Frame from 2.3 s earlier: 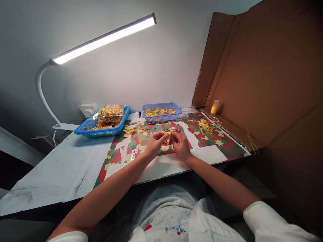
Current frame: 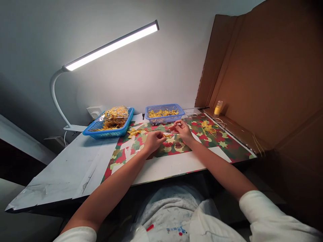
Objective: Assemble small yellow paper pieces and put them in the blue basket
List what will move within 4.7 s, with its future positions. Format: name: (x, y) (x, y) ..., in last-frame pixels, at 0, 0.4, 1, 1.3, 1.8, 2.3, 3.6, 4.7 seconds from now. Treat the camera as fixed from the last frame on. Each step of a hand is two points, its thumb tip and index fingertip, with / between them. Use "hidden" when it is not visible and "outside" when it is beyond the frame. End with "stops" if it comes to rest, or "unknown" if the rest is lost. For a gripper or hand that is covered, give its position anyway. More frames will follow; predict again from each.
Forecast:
small yellow paper piece with string: (168, 137) (169, 140) (167, 142) (166, 142) (167, 143) (166, 148) (164, 132) (161, 138)
left hand: (164, 139)/(162, 140) (165, 141)/(163, 143) (165, 143)/(162, 144) (164, 142)/(162, 144) (166, 142)/(162, 145) (164, 148)/(162, 149) (166, 127)/(168, 129) (162, 133)/(164, 139)
right hand: (174, 123)/(174, 125) (192, 111)/(194, 114) (201, 108)/(203, 112) (201, 108)/(203, 112) (196, 111)/(198, 115) (196, 111)/(198, 115) (165, 123)/(166, 124) (162, 132)/(158, 127)

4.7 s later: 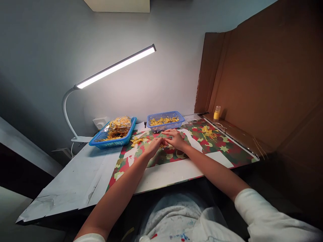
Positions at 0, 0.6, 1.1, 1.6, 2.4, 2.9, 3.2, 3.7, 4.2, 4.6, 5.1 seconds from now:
small yellow paper piece with string: (164, 145) (162, 146) (161, 146) (159, 147) (169, 147) stops
left hand: (164, 140)/(166, 146) (165, 142)/(163, 151) (163, 141)/(161, 151) unknown
right hand: (164, 139)/(160, 134) (163, 141)/(160, 139) (163, 141)/(162, 138) (166, 138)/(166, 139) (170, 129)/(174, 131) (173, 132)/(176, 133) (171, 127)/(175, 129) (173, 128)/(174, 130) (172, 128)/(174, 129) (172, 127)/(173, 128) (174, 125)/(177, 127)

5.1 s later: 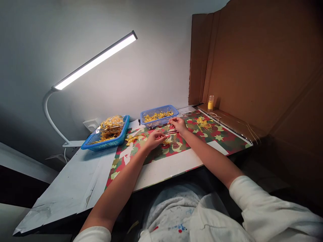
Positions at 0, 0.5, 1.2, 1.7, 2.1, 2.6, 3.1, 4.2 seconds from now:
right hand: (168, 119)/(171, 121) (172, 119)/(173, 121) (167, 137)/(165, 139) (169, 135)/(167, 136) (170, 134)/(168, 135) (170, 130)/(168, 131) (166, 131)/(168, 132) (166, 138)/(167, 140)

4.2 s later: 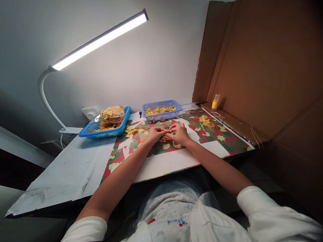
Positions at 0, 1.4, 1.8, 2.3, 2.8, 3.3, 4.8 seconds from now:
left hand: (171, 132)/(166, 133) (170, 128)/(164, 131) (170, 127)/(165, 131) (170, 127)/(164, 131) (168, 124)/(165, 128) (166, 124)/(161, 128) (166, 120)/(162, 125)

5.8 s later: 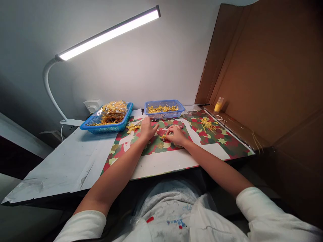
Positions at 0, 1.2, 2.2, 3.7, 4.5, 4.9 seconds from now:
small yellow paper piece with string: (164, 137) (165, 137) (165, 136) (160, 132) (162, 137) (163, 139)
left hand: (159, 124)/(157, 123) (166, 136)/(163, 138) (168, 132)/(164, 135) (164, 124)/(159, 130) (165, 124)/(160, 130) (166, 126)/(159, 131)
right hand: (165, 136)/(166, 137) (168, 135)/(166, 136) (166, 134)/(166, 135) (168, 129)/(169, 131) (162, 134)/(163, 135) (162, 133)/(163, 135)

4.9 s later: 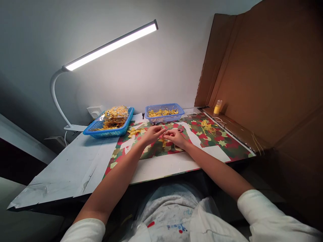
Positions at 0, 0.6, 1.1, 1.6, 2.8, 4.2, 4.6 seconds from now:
small yellow paper piece with string: (164, 142) (161, 148) (160, 149) (172, 139) (167, 135) (166, 139) (165, 140)
left hand: (166, 129)/(160, 135) (157, 122)/(158, 124) (168, 135)/(162, 136) (168, 140)/(166, 140) (166, 126)/(166, 132) (168, 131)/(165, 136) (166, 134)/(162, 140)
right hand: (163, 136)/(163, 139) (163, 136)/(163, 137) (162, 146)/(165, 146) (168, 131)/(171, 135) (173, 127)/(174, 132) (169, 132)/(163, 129) (168, 134)/(167, 136)

